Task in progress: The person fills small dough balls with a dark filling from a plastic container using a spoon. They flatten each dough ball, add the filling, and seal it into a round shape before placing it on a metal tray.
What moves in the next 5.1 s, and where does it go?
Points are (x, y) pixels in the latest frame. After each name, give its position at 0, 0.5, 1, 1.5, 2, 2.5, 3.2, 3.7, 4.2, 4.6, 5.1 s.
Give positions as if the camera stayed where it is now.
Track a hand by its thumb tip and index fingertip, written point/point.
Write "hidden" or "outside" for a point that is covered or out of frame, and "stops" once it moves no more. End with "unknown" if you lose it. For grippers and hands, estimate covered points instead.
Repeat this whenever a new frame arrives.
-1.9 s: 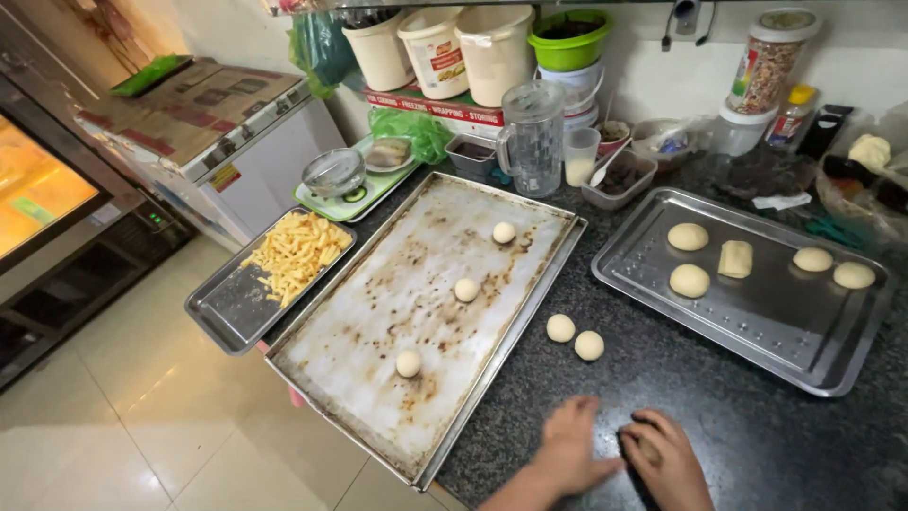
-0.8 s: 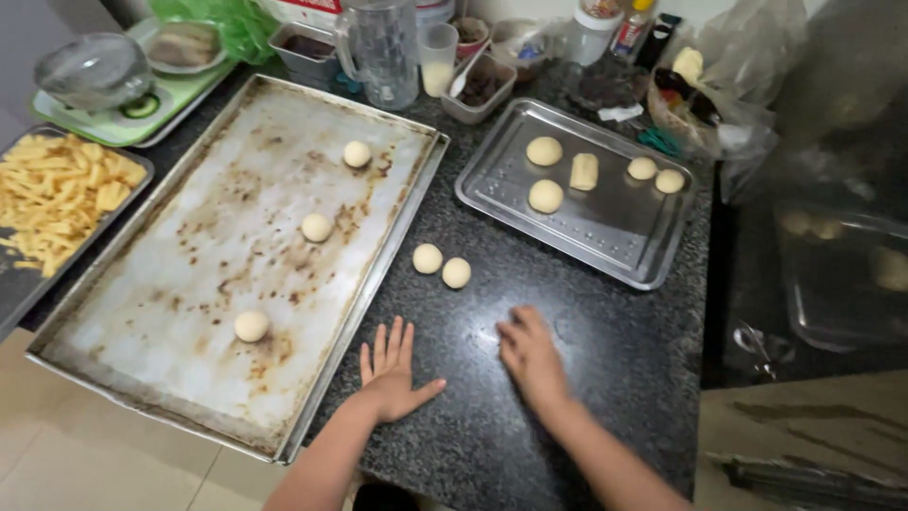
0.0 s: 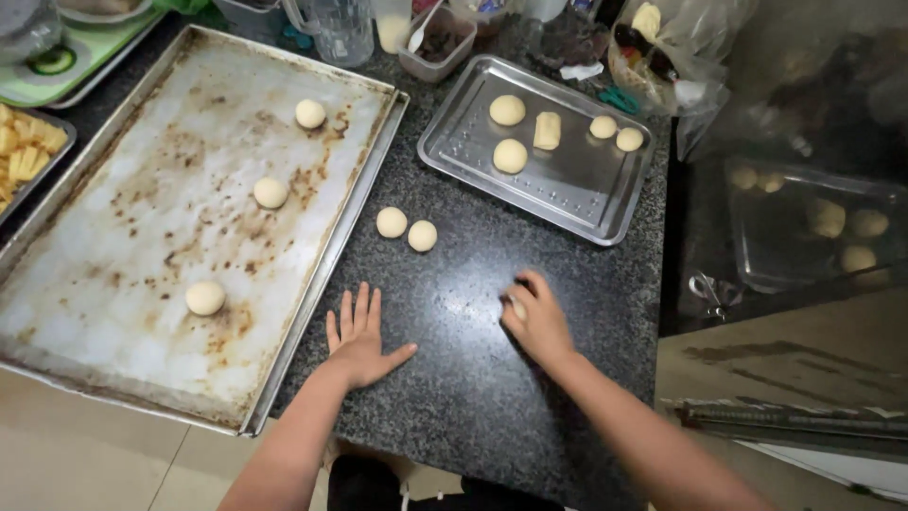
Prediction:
round pale dough ball: (519, 308) (510, 313) (491, 308) (479, 345) (487, 352) (487, 359) (77, 281) (88, 274) (77, 273) stops
round pale dough ball: (421, 236) (421, 236) (421, 236) (421, 236) (421, 236) (421, 236) (421, 236) (421, 236) (421, 236) (421, 236) (455, 260)
left hand: (416, 348)/(377, 292) (417, 348)/(377, 293) (416, 348)/(376, 293) (421, 350)/(381, 292) (481, 369)/(490, 330) (477, 364)/(498, 351) (102, 286)/(61, 270) (112, 281)/(75, 261) (203, 287)/(177, 254) (395, 313)/(387, 285) (393, 311)/(388, 285)
right hand: (507, 307)/(505, 294) (493, 310)/(505, 279) (474, 307)/(489, 276) (504, 357)/(532, 299) (531, 280)/(549, 262) (530, 284)/(547, 263) (528, 280)/(544, 261) (532, 280)/(546, 261) (530, 282)/(545, 262) (468, 274)/(479, 243) (444, 270)/(448, 242)

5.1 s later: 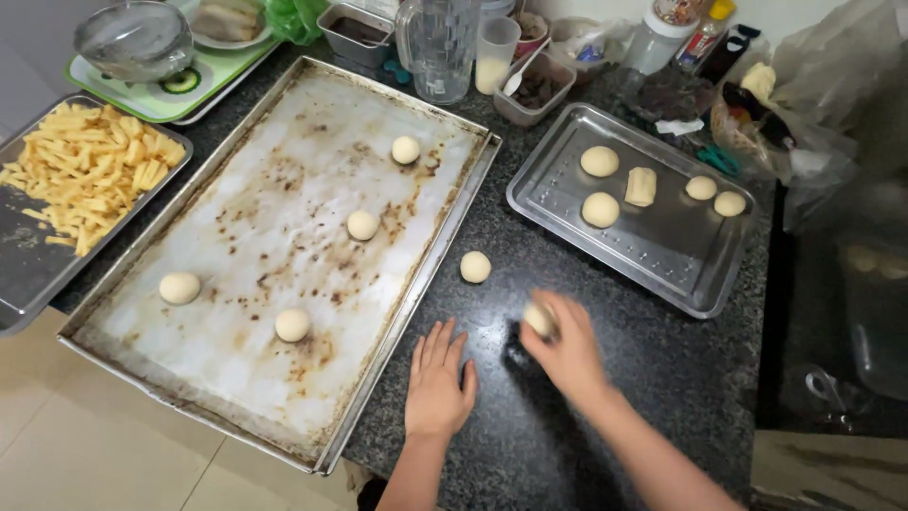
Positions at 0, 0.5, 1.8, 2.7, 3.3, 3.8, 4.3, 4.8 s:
round pale dough ball: (539, 318) hidden (535, 374) (540, 357) (518, 389) (526, 397) (398, 262) (276, 193)
left hand: (470, 363)/(466, 334) (474, 365)/(465, 334) (474, 364)/(466, 334) (474, 363)/(466, 335) (473, 366)/(465, 333) (512, 421)/(511, 365) (411, 276)/(404, 250) (290, 204)/(267, 175)
right hand: (526, 327)/(534, 298) (516, 397)/(505, 384) (514, 369)/(510, 351) (522, 350)/(540, 315) (498, 412)/(523, 355) (575, 342)/(612, 310) (578, 340)/(604, 311) (580, 337)/(606, 306)

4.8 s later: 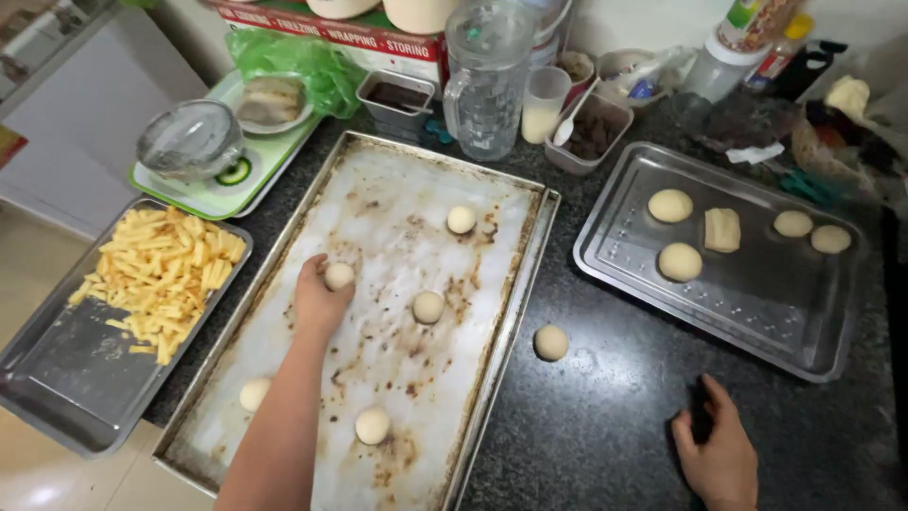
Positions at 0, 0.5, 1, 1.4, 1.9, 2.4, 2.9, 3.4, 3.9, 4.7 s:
round pale dough ball: (257, 395) (257, 395) (261, 391) (278, 385) (276, 399) stops
round pale dough ball: (550, 342) (550, 342) (550, 342) (550, 342) (550, 342) (555, 349) (577, 382) (602, 416) (628, 454) (627, 414)
left hand: (351, 285)/(326, 258) (356, 292)/(324, 264) (297, 391)/(253, 371) (296, 389)/(276, 367) (577, 480)/(576, 448) (562, 452)/(554, 421) stops
right hand: (682, 417)/(706, 378) (684, 414)/(707, 379) (685, 419)/(705, 383) (686, 420)/(708, 383) (682, 421)/(688, 391) (547, 364)/(545, 337) (598, 391)/(591, 361) (597, 420)/(590, 402) (611, 456)/(605, 424) (610, 409)/(621, 375)

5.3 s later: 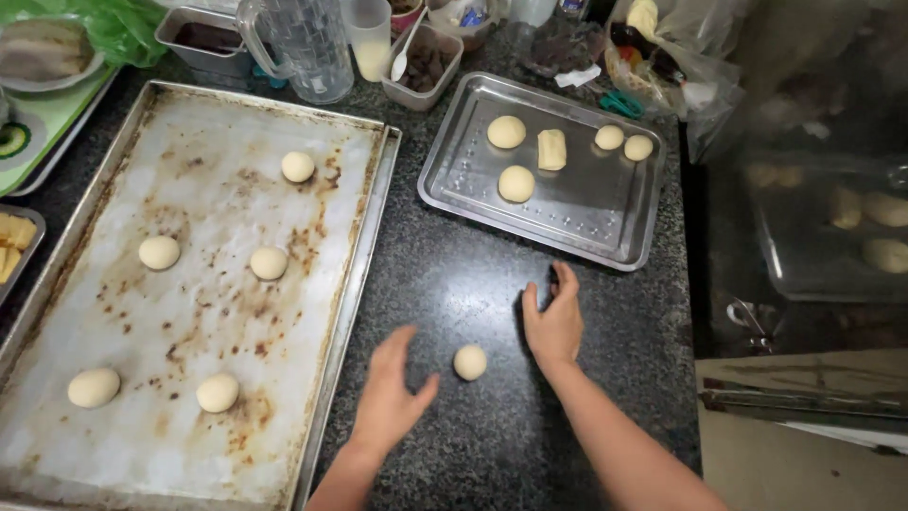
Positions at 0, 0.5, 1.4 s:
round pale dough ball: (470, 362) (421, 296) (195, 158)
left hand: (434, 374)/(415, 329) (429, 321)/(426, 285) (213, 167)/(171, 133)

